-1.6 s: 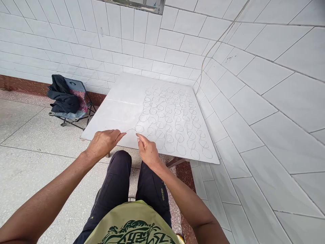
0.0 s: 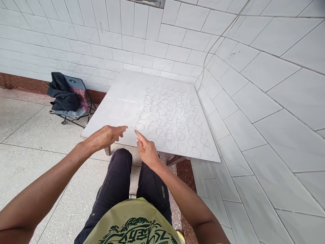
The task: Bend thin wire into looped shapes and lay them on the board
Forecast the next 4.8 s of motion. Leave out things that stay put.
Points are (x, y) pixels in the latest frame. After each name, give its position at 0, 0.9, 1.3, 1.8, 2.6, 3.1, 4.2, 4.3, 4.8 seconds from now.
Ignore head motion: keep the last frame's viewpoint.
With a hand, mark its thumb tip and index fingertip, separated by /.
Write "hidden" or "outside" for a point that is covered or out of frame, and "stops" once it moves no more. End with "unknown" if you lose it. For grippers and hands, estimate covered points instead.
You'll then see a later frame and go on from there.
thin bent wire: (131, 127) (134, 131) (135, 132) (130, 137) (128, 142) (126, 146) (125, 145) (126, 145) (136, 130)
left hand: (121, 133)/(128, 128) (128, 132)/(133, 127) (128, 132)/(128, 117) (117, 124)/(120, 128) (30, 161)/(29, 162) (129, 137)/(128, 137) (128, 134)/(126, 133) (128, 134)/(126, 134) (125, 120)/(127, 124)
right hand: (138, 140)/(135, 131) (139, 139)/(135, 136) (143, 136)/(137, 137) (144, 139)/(138, 142) (141, 144)/(136, 147) (136, 148)/(129, 153) (135, 157)/(127, 145) (135, 155)/(128, 145) (138, 148)/(133, 149)

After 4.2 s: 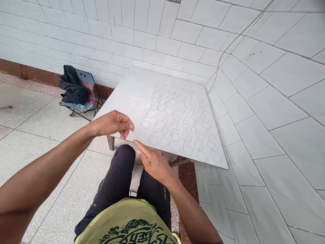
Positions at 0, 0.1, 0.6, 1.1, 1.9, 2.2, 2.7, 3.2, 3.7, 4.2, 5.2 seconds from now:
thin bent wire: (131, 141) (132, 141) (142, 127) (144, 122) (146, 122) (148, 119) (146, 114) (149, 117) (150, 126) (144, 142) (142, 144)
left hand: (134, 130)/(133, 129) (135, 130)/(133, 130) (133, 116)/(134, 120) (134, 119)/(135, 122) (123, 103)/(126, 109) (130, 112)/(129, 118) (141, 103)/(144, 108) (143, 106)/(145, 110) (139, 118)/(142, 123) (140, 127)/(142, 130) (144, 132)/(144, 134)
right hand: (139, 153)/(132, 141) (140, 152)/(134, 141) (143, 145)/(138, 145) (144, 146)/(141, 142) (144, 141)/(144, 145) (147, 133)/(146, 138) (145, 123)/(145, 128) (148, 131)/(146, 136) (144, 146)/(143, 152) (145, 157)/(143, 162) (142, 157)/(137, 158)

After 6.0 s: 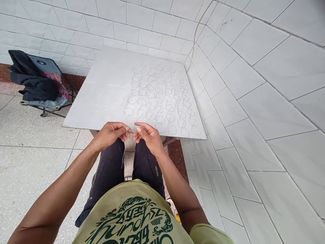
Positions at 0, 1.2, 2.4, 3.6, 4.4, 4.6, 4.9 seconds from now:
thin bent wire: (125, 146) (126, 158) (128, 128) (122, 118) (119, 121) (120, 123) (118, 125)
left hand: (130, 128)/(131, 132) (133, 137)/(134, 144) (124, 120)/(127, 119) (120, 108)/(122, 111) (113, 103)/(119, 99) (112, 105)/(119, 104) (109, 108)/(115, 105)
right hand: (138, 129)/(134, 125) (138, 129)/(134, 129) (130, 134)/(130, 143) (125, 127)/(122, 132) (129, 134)/(127, 141) (129, 136)/(126, 142) (127, 137)/(125, 144)

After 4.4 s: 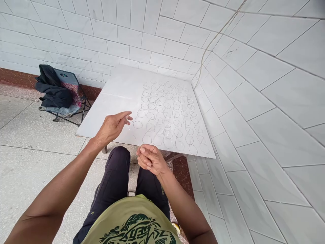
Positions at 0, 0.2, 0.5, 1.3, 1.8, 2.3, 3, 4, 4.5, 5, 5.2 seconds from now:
thin bent wire: (132, 135) (132, 137) (130, 138) (132, 131) (131, 129) (130, 134) (132, 131) (132, 128) (133, 118) (132, 95) (131, 97)
left hand: (128, 117)/(133, 113) (128, 119)/(132, 118) (123, 122)/(128, 119) (128, 118)/(128, 121) (127, 124)/(126, 128) (124, 129)/(125, 131) (123, 128)/(125, 129) (123, 120)/(118, 125) (124, 108)/(123, 106) (124, 100)/(123, 97) (123, 99)/(123, 105)
right hand: (141, 149)/(138, 155) (140, 150)/(137, 156) (138, 151)/(135, 158) (139, 142)/(136, 149) (131, 135)/(131, 140) (130, 137)/(129, 137) (134, 137)/(131, 132) (134, 143)/(137, 146) (137, 131)/(140, 138) (137, 113)/(141, 119) (137, 115)/(142, 120)

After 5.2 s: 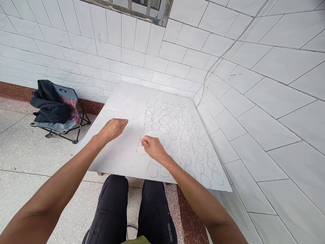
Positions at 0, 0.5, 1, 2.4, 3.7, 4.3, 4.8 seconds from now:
thin bent wire: (138, 123) (137, 119) (131, 99) (124, 93) stops
thin looped wire: hidden hidden hidden (150, 103) (143, 108) (169, 111) (162, 116)
left hand: (127, 122)/(126, 128) (127, 124)/(123, 111) (126, 122)/(124, 121) (127, 121)/(126, 120) (129, 114)/(126, 112) (127, 112)/(126, 114) (155, 118)/(157, 113)
right hand: (142, 140)/(148, 146) (141, 136)/(145, 143) (131, 109)/(131, 111) (150, 105)/(151, 104) (147, 100)/(147, 104) (174, 107)/(172, 112) (167, 114)/(165, 117)

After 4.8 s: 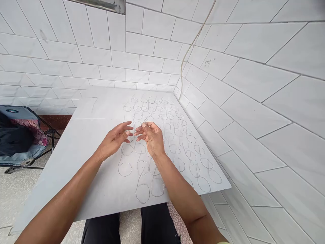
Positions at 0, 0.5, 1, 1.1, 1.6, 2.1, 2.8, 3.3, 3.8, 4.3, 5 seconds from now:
thin looped wire: (139, 127) (141, 127) (139, 127) (139, 127) (138, 128) (136, 134) (138, 130) stops
left hand: (130, 131)/(133, 123) (132, 137)/(135, 138) (129, 136)/(131, 138) (129, 136)/(131, 138) (129, 137)/(130, 141) (131, 140)/(131, 143) (127, 139)/(126, 144) (126, 139)/(130, 139) (124, 136)/(122, 142) (126, 138)/(126, 142) (128, 140)/(131, 141)
right hand: (144, 123)/(143, 127) (141, 128)/(142, 131) (143, 127)/(145, 129) (144, 126)/(145, 129) (141, 128)/(143, 130) (141, 130)/(142, 131) (145, 127)/(140, 134) (141, 128)/(138, 140) (142, 128)/(137, 142) (140, 130)/(135, 143) (140, 129)/(138, 139)

